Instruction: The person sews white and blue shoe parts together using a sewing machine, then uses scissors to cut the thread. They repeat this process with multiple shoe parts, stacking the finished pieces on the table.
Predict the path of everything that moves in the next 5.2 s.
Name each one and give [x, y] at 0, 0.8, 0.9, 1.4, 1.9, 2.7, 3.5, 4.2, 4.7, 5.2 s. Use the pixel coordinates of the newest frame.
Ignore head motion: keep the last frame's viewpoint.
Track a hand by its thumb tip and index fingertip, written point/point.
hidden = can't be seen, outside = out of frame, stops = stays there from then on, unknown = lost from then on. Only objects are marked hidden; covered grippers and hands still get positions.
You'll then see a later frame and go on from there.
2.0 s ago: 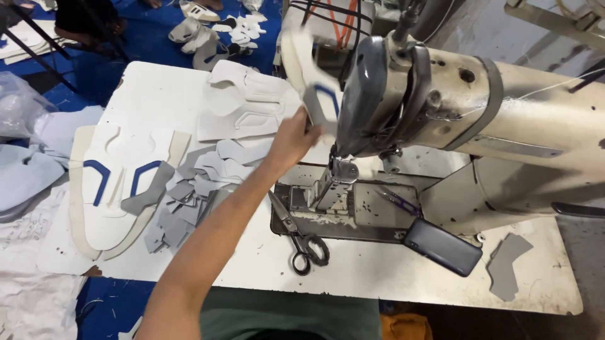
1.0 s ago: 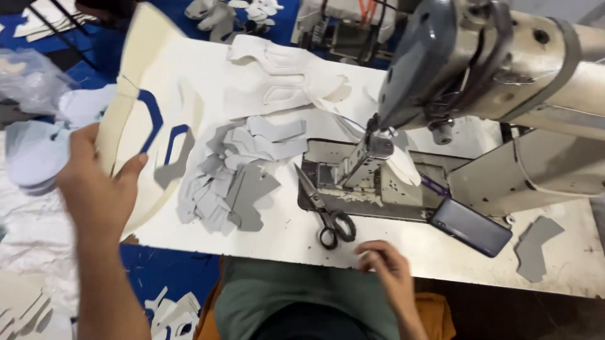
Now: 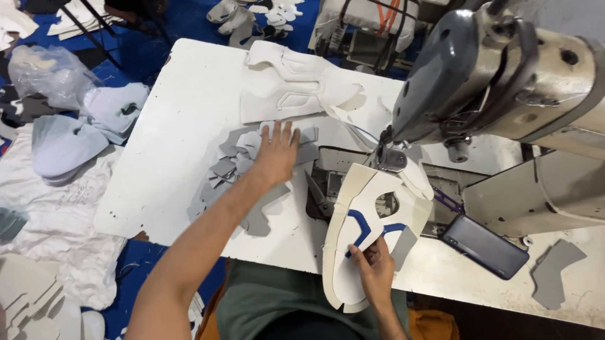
white and blue shoe upper: [373, 227] [368, 226] [368, 225] [369, 221] [359, 221] [356, 221] [358, 220] [353, 221] [358, 222] [359, 222]
gray angled trim piece: hidden hidden hidden hidden [227, 162] [323, 224] [326, 221] [322, 227] [321, 226] [320, 221]
bunch of long gray trim pieces: [288, 139] [260, 113] [260, 154] [265, 148] stops
left hand: [291, 168]/[296, 129] [269, 123]/[266, 115] [263, 146]/[264, 135] [250, 172]/[250, 158] [239, 174]/[238, 169] [318, 236]/[315, 232] [320, 234]/[318, 228] [328, 243]/[326, 232] [336, 249]/[332, 234] [335, 247]/[331, 230]
right hand: [351, 247]/[361, 235] [350, 246]/[357, 234] [351, 246]/[357, 235] [354, 243]/[361, 234] [356, 246]/[361, 228] [357, 237]/[352, 220] [344, 248]/[348, 221] [346, 257]/[350, 231] [352, 260]/[358, 233] [367, 274]/[373, 260]

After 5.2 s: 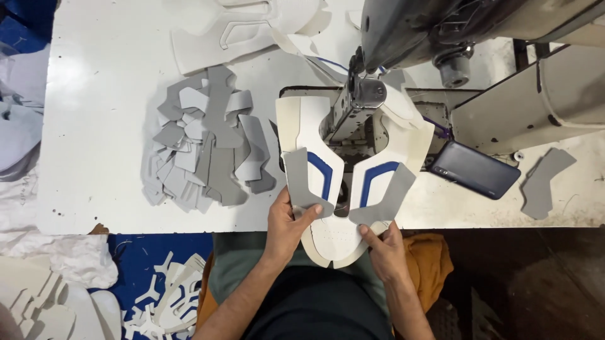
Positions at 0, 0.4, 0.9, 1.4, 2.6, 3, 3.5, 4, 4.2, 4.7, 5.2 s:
white and blue shoe upper: [344, 179] [341, 181] [337, 178] [333, 176] [348, 184] [335, 164] [336, 152] [377, 154] [378, 153] [389, 130] [393, 129]
black-handled scissors: [284, 144] [284, 144] [284, 144] [284, 144] [284, 144] [284, 144] [284, 144] [284, 144] [284, 144] [284, 144] [312, 170]
gray angled trim piece: [302, 183] [297, 184] [294, 184] [298, 184] [316, 193] [315, 159] [323, 142] [356, 129] [357, 127] [367, 117] [365, 112]
left hand: [322, 209]/[315, 191] [318, 208]/[309, 185] [316, 206]/[305, 184] [318, 209]/[306, 185] [333, 161]/[315, 173] [358, 125]/[360, 123] [358, 107]/[338, 111] [361, 120]/[348, 111] [354, 134]/[349, 117] [362, 99]/[353, 86] [345, 105]/[339, 91]
right hand: [361, 227]/[367, 210] [359, 225]/[363, 209] [362, 220]/[371, 200] [328, 214]/[331, 204] [327, 229]/[335, 232] [315, 195]/[320, 201] [334, 171]/[340, 180] [380, 167]/[385, 168] [383, 163]/[387, 162] [391, 137]/[395, 135] [335, 209]/[341, 187]

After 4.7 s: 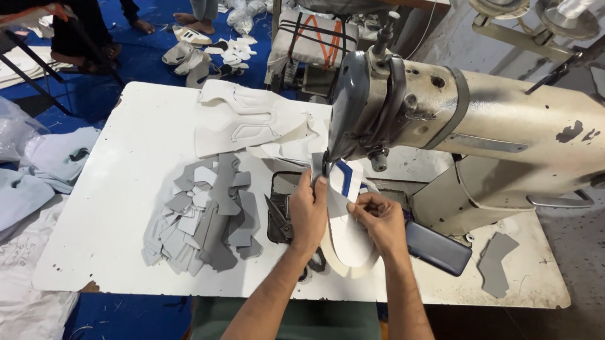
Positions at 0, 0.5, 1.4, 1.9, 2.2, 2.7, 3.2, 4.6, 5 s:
white and blue shoe upper with gray trim: [293, 149] [293, 149] [280, 126] [257, 126] [257, 57] hidden hidden hidden hidden
black-handled scissors: [284, 225] [290, 237] [311, 224] [307, 218] [306, 232] [309, 230] [308, 230] [318, 240] [318, 240]
plain white shoe upper: [250, 118] [250, 118] [250, 118] [250, 118] [250, 118] [250, 118] [195, 108] [210, 101] [210, 101]
left hand: [326, 179]/[321, 171] [315, 184]/[312, 175] [269, 144]/[263, 149] [251, 138]/[249, 134] [222, 114]/[205, 99] [215, 131]/[202, 115] [184, 148]/[162, 142] [335, 200]/[318, 178] [331, 198]/[316, 177]
right hand: [350, 209]/[353, 208] [309, 273]/[314, 252] [305, 237]/[312, 235] [300, 227]/[304, 222] [311, 257]/[317, 234] [321, 255]/[320, 242] [321, 256]/[320, 242] [382, 229]/[403, 202] [356, 204]/[353, 198]

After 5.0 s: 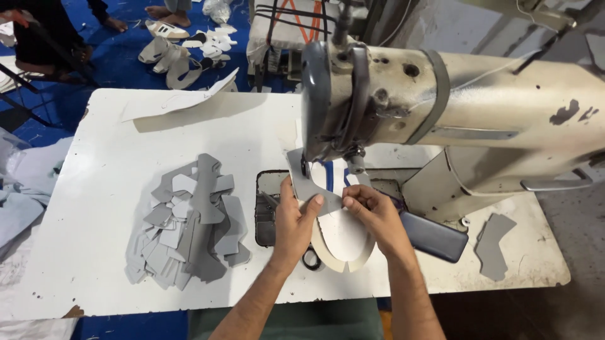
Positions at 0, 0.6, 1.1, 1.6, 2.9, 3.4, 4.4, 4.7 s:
white and blue shoe upper: [337, 198] [331, 197] [334, 198] [317, 198] [300, 195] [338, 190] [314, 183] [311, 179]
gray angled trim piece: [308, 189] [309, 187] [312, 187] [306, 180] [299, 161] [297, 149] [281, 160] [275, 157]
left hand: [319, 194]/[302, 172] [313, 188]/[301, 172] [309, 185]/[303, 170] [299, 169]/[300, 158] [305, 164]/[300, 154] [303, 158]/[297, 146] [299, 182]/[289, 173] [294, 175]/[287, 167]
right hand: [347, 198]/[344, 191] [339, 199]/[340, 202] [339, 199]/[344, 201] [324, 202]/[329, 210] [334, 214]/[332, 211] [346, 232]/[355, 208] [331, 223]/[338, 198] [329, 211]/[338, 186]

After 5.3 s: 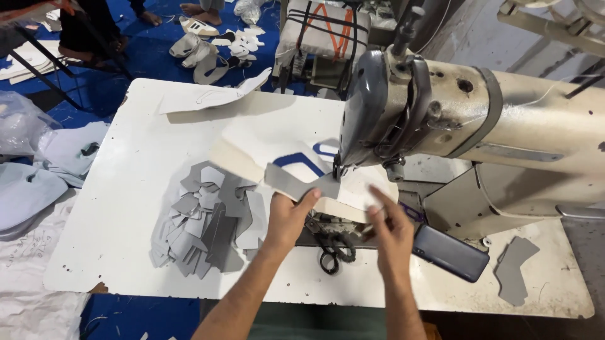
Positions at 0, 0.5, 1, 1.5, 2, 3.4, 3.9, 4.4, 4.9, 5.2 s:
small stack of gray trim pieces: hidden hidden hidden hidden hidden [224, 222] [213, 213] [224, 271] [220, 257] [203, 212]
left hand: [318, 188]/[316, 182] [317, 179]/[318, 182] [306, 190]/[306, 185] [256, 239]/[221, 210] [253, 223]/[240, 201] [237, 237]/[228, 227] [216, 218]/[203, 206] [212, 271]/[211, 243] [211, 269]/[221, 263] [220, 227]/[194, 211]
right hand: [372, 203]/[374, 184] [368, 193]/[369, 178] [357, 255]/[363, 240] [371, 247]/[376, 235] [385, 247]/[391, 236] [354, 259]/[350, 254] [352, 259]/[348, 254] stops

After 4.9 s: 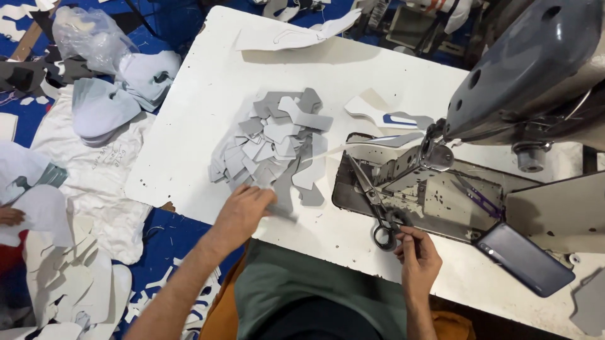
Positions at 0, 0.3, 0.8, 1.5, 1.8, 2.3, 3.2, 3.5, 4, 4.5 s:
small stack of gray trim pieces: [274, 203] [266, 154] [260, 161] [260, 161] hidden hidden hidden hidden hidden hidden
gray curved trim piece: [304, 115] [304, 115] [304, 115] [304, 115] [307, 120] [296, 113] [296, 145] hidden hidden hidden
left hand: [264, 213]/[275, 209] [280, 174]/[257, 152] [319, 176]/[319, 163] [265, 187]/[255, 169] [299, 136]/[297, 110] [276, 128]/[276, 119] [268, 122]/[283, 117] [273, 125]/[282, 112] [273, 126]/[267, 113] [291, 133]/[286, 122]

